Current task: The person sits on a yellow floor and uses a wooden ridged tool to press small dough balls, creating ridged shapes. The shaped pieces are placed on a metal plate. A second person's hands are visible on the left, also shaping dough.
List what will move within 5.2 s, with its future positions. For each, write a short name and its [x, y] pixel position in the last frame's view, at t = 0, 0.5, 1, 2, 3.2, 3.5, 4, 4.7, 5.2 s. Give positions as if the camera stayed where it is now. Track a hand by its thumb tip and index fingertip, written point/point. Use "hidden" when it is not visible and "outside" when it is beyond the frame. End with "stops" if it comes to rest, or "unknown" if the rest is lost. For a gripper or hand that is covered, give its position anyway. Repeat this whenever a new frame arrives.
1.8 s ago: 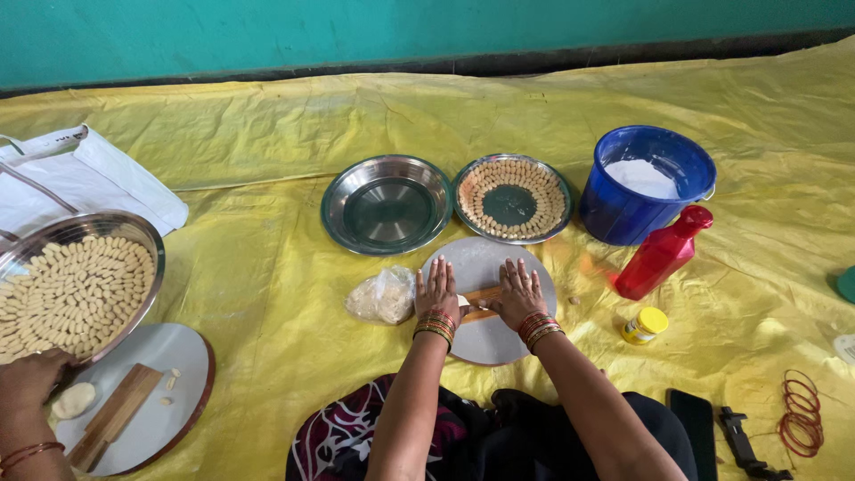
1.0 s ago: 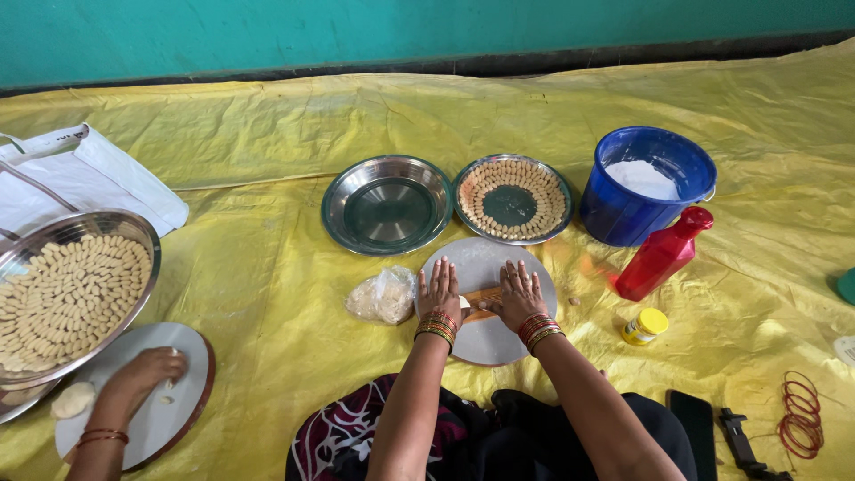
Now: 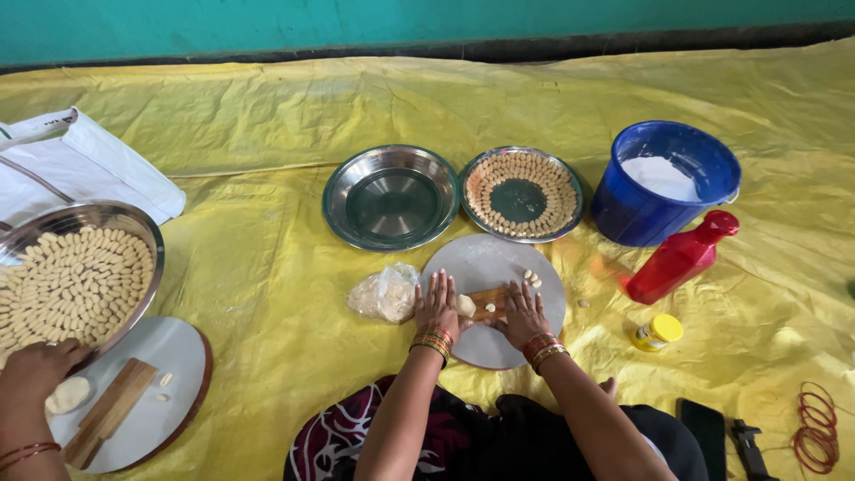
wooden ridged paddle: [484, 305] [484, 305] [484, 305] [484, 305] [484, 305] [484, 305] [484, 305] [471, 323] [468, 316]
lump of dough: [465, 306] [465, 306] [465, 306] [454, 319] [468, 319] [467, 324] [458, 333] [438, 318] [427, 335]
small dough piece: [490, 307] [490, 307] [490, 307] [472, 292] hidden hidden hidden hidden hidden
left hand: [472, 321]/[450, 273] [468, 319]/[443, 277] [464, 332]/[441, 294] [445, 297]/[449, 291] [464, 299]/[457, 296] [455, 312]/[463, 303] [465, 326]/[456, 303] [428, 300]/[435, 293] [440, 324]/[430, 326]
right hand: [486, 322]/[509, 288] [484, 318]/[502, 281] [477, 315]/[497, 280] [486, 287]/[474, 286] [495, 287]/[488, 285] [509, 289]/[506, 286] [547, 283]/[544, 275] [489, 322]/[486, 319] [493, 316]/[490, 310]

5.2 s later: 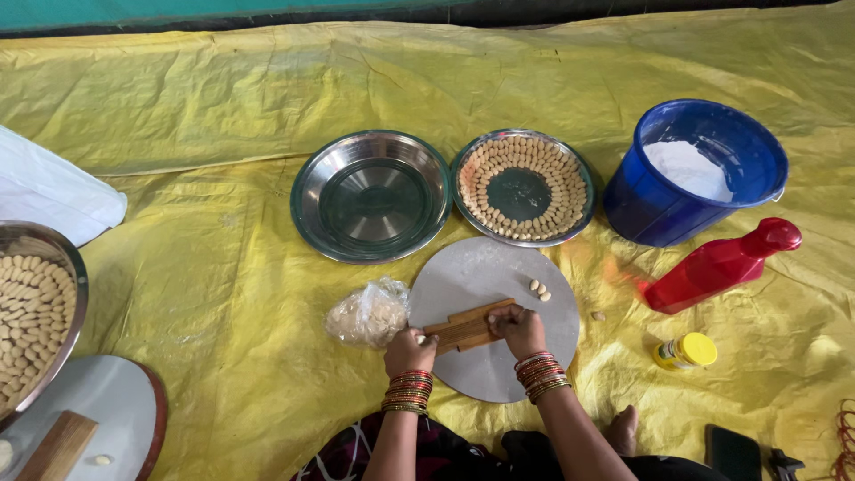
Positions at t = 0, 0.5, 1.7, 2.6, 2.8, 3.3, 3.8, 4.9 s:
small dough piece: hidden hidden hidden [478, 317] [481, 316] [488, 314] [500, 312] [547, 288]
left hand: [436, 338]/[425, 339] [429, 335]/[424, 339] [440, 319]/[432, 332] [437, 322]/[430, 336] [436, 322]/[431, 335] [436, 322]/[431, 334] [434, 321]/[427, 335] [419, 330]/[411, 332]
right hand: [495, 323]/[491, 316] [524, 310]/[520, 304] [503, 311]/[500, 307] [479, 320]/[482, 312] [486, 319]/[485, 311] [496, 318]/[494, 310] [505, 314]/[500, 308] [561, 284]/[552, 284]

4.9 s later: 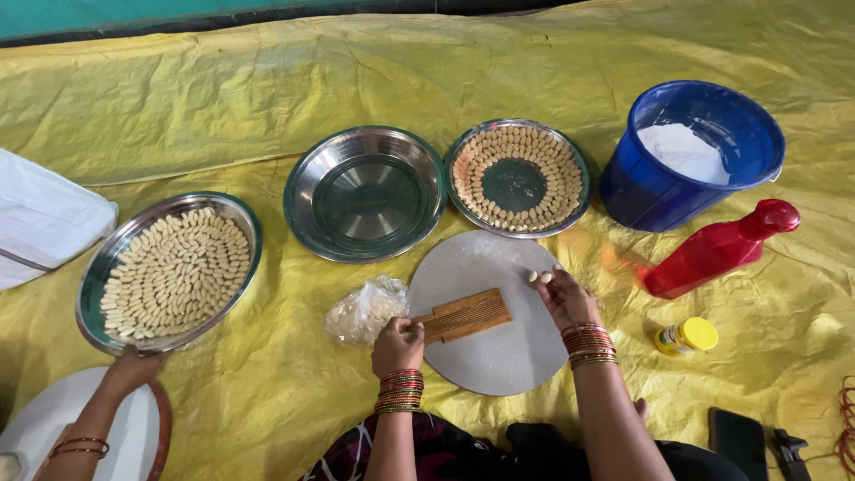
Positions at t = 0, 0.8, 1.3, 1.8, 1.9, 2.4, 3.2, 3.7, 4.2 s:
lump of dough: [406, 330] [441, 329] [444, 324] [444, 338] [444, 342] [452, 345] [447, 350] hidden hidden
left hand: [419, 325]/[411, 327] [440, 316]/[442, 300] [442, 313]/[447, 285] [432, 303]/[450, 292] [433, 301]/[449, 287] [459, 318]/[462, 295] [451, 322]/[449, 290] [449, 311]/[451, 325] [448, 315]/[457, 329]
right hand: [560, 272]/[551, 273] [549, 277]/[543, 268] [457, 330]/[442, 305] [460, 334]/[447, 316] [457, 335]/[444, 318] [462, 322]/[454, 316] [497, 293]/[494, 286] [469, 309]/[466, 302] [461, 320]/[454, 310]

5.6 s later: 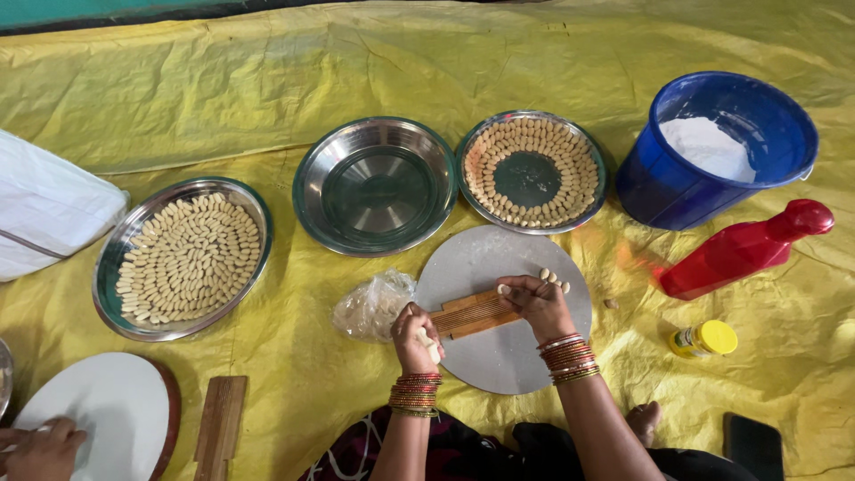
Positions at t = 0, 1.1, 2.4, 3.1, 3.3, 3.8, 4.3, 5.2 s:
lump of dough: [429, 346] hidden [420, 327] [419, 328] [418, 328] [420, 328] [412, 327] [446, 345]
small dough piece: [504, 289] [497, 302] [481, 307] [487, 304] [490, 305] [493, 303] [501, 304] [542, 300]
left hand: [421, 315]/[422, 326] [432, 321]/[417, 321] [440, 307]/[434, 323] [439, 308]/[430, 323] [439, 307]/[430, 322] [441, 306]/[435, 320] [433, 308]/[426, 318] [448, 314]/[446, 311]
right hand: [509, 287]/[501, 282] [504, 301]/[500, 296] [481, 307]/[486, 301] [496, 305]/[495, 300] [499, 303]/[498, 300] [509, 301]/[504, 298] [507, 299]/[506, 295] [567, 289]/[573, 285]

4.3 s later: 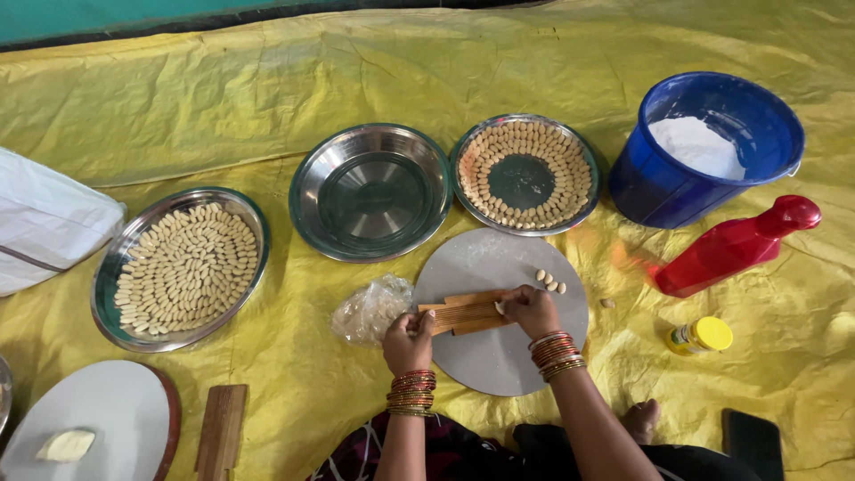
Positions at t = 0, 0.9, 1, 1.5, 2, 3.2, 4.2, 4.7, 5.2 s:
lump of dough: [412, 333] [446, 349] [446, 347] [446, 333] [455, 339] [436, 337] hidden hidden hidden
small dough piece: [500, 307] [540, 301] [545, 301] [569, 297] stops
left hand: [431, 312]/[425, 323] [447, 319]/[445, 315] [444, 317]/[445, 310] [437, 314]/[433, 295] [446, 312]/[460, 304] [433, 308]/[428, 294] [443, 332]/[413, 316] [442, 335]/[421, 317] [440, 335]/[411, 323]
right hand: [506, 302]/[504, 298] [565, 290]/[570, 287] [547, 289]/[553, 281] [453, 344]/[443, 320] [460, 339]/[453, 320] [517, 293]/[510, 279] [514, 284]/[509, 285] [513, 283]/[505, 285] [528, 287]/[504, 282]

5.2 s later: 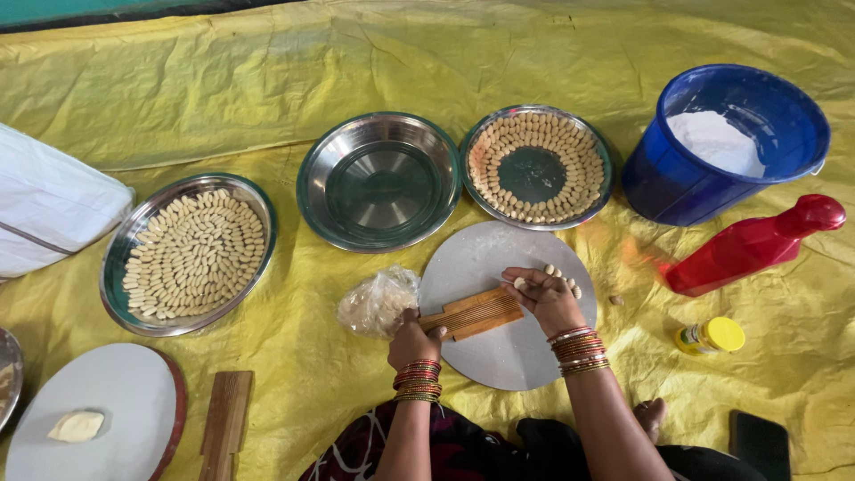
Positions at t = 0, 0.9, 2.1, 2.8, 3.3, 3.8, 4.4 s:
small dough piece: [520, 283] [499, 295] [489, 305] [500, 302] [506, 294] [536, 273] [539, 273]
left hand: [443, 328]/[415, 315] [451, 304]/[436, 323] [447, 304]/[431, 325] [448, 307]/[433, 326] [447, 304]/[432, 322] [432, 316]/[416, 309] [441, 299]/[442, 282]
right hand: [534, 281]/[510, 276] [504, 296]/[496, 289] [492, 305]/[493, 299] [507, 303]/[504, 302] [515, 294]/[510, 293] [539, 279]/[543, 272] [457, 335]/[449, 322]

